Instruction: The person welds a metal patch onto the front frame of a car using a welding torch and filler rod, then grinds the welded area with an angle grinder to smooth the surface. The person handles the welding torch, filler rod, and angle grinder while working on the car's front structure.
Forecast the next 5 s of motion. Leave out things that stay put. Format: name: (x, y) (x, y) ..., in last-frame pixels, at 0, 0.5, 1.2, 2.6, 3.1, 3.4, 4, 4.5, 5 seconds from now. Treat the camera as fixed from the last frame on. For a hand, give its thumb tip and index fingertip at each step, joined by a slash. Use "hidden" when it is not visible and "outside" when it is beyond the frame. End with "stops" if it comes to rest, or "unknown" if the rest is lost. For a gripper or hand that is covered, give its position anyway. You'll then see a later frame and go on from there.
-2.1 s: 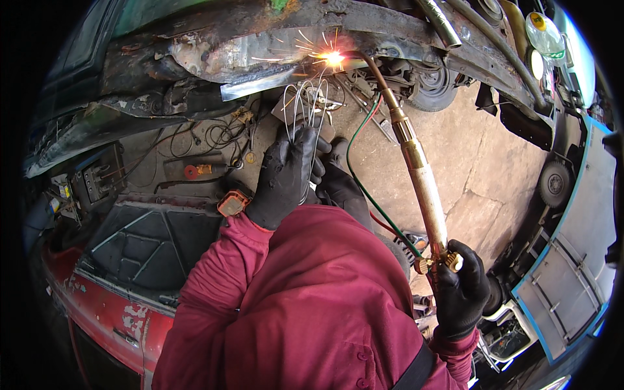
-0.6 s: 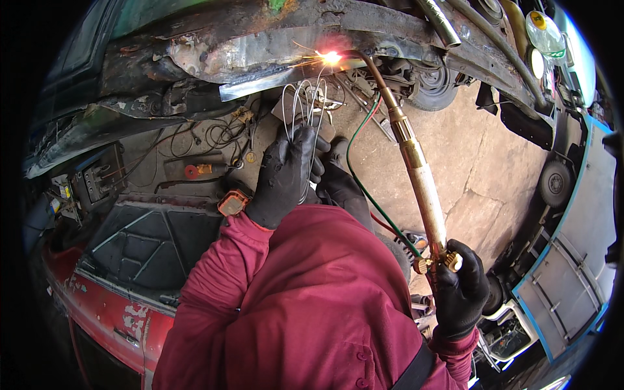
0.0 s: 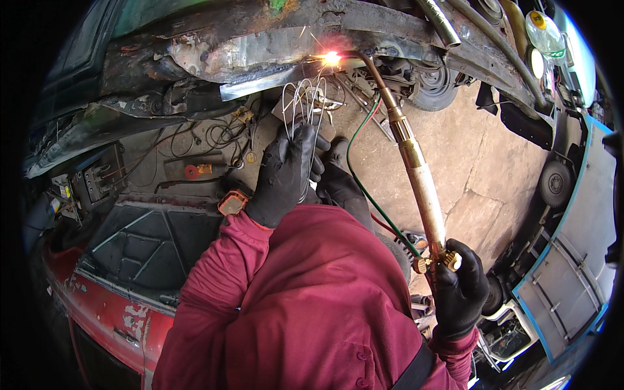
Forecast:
brass gas welding torch: (418, 171) (417, 169) (416, 169) (418, 184) (428, 180) (431, 177) (427, 177) (432, 174) (436, 192)
looped filler wire: (304, 109) (303, 108) (303, 109) (438, 237) (414, 233) (358, 210) (276, 128) (247, 138) (225, 137)
left hand: (308, 128)/(321, 132) (307, 128)/(320, 133) (307, 128)/(320, 133) (431, 267)/(444, 222) (427, 254)/(432, 213) (368, 234)/(375, 205) (282, 152)/(301, 142) (244, 185)/(246, 176) (230, 194)/(223, 186)
right hand: (437, 265)/(451, 245) (436, 266)/(449, 244) (440, 266)/(448, 244) (450, 252)/(449, 240) (461, 244)/(457, 236) (464, 244)/(460, 235) (459, 273)/(463, 257) (459, 273)/(461, 257) (453, 261)/(452, 249)

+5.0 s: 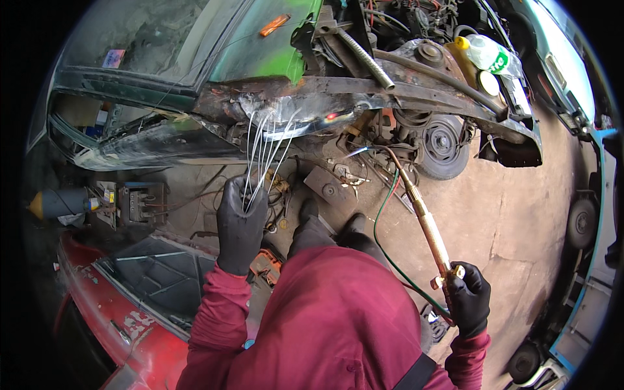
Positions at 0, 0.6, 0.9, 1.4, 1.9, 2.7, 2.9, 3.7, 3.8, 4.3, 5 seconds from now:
brass gas welding torch: (425, 216) (434, 223) (433, 222) (431, 221) (417, 214) (415, 205) (415, 198) (404, 188) stops
looped filler wire: (263, 156) (258, 162) (254, 162) (265, 158) (280, 196) (272, 194) (272, 197) (280, 196) stops
left hand: (260, 193)/(256, 188) (255, 179)/(250, 164) (249, 173)/(236, 156) (252, 178)/(242, 156) (277, 214)/(276, 206) (258, 184)/(273, 172) (258, 181)/(275, 170) (269, 192)/(280, 181) stops
right hand: (452, 280)/(451, 270) (456, 281)/(454, 274) (457, 281)/(454, 274) (459, 276)/(458, 271) (451, 273)/(450, 264) (439, 296)/(444, 279) (436, 290)/(442, 272) (429, 264)/(433, 248) stops

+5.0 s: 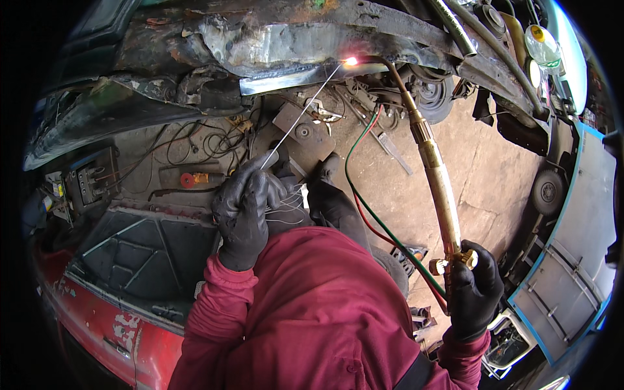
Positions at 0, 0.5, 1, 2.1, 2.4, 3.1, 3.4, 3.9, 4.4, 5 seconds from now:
brass gas welding torch: (436, 172) (437, 170) (437, 171) (435, 171) (438, 171) (434, 171) (435, 171) (428, 189) (441, 198) (440, 200)
looped filler wire: (272, 181) (272, 181) (271, 181) (265, 184) (269, 183) (270, 182) (268, 183) (439, 284) (464, 295) (463, 295)
left hand: (256, 175)/(270, 152) (256, 176)/(270, 152) (255, 176)/(268, 151) (246, 180)/(262, 156) (251, 181)/(266, 156) (252, 179)/(265, 156) (252, 181)/(265, 158) (415, 297)/(425, 280) (448, 294)/(481, 287) (450, 301)/(468, 288)
right hand: (456, 267)/(464, 246) (459, 267)/(465, 246) (462, 264)/(465, 244) (458, 266)/(461, 249) (461, 262)/(465, 245) (460, 262)/(463, 245) (458, 266)/(461, 250) (462, 263)/(453, 256) (476, 277)/(463, 262) (474, 278)/(461, 261)

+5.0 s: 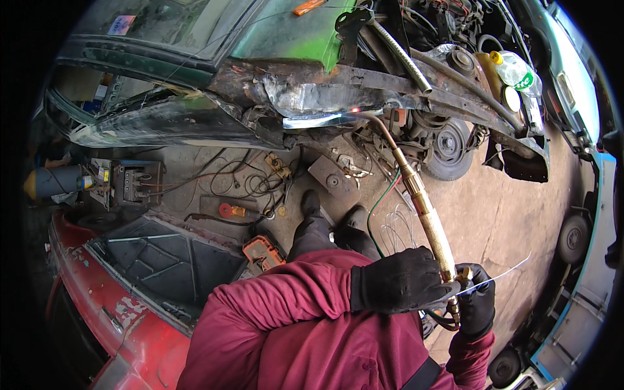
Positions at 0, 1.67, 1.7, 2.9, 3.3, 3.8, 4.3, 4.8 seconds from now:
brass gas welding torch: (427, 213) (425, 193) (425, 193) (422, 189) stops
looped filler wire: (450, 294) (296, 187) (297, 187) hidden (298, 184) stops
left hand: (439, 302)/(454, 286) (290, 188)/(300, 178) (290, 188)/(300, 179) unknown
right hand: (462, 279)/(454, 273) (446, 266)/(452, 252) (446, 267)/(452, 252) (443, 263)/(448, 248) (444, 263)/(448, 249) stops

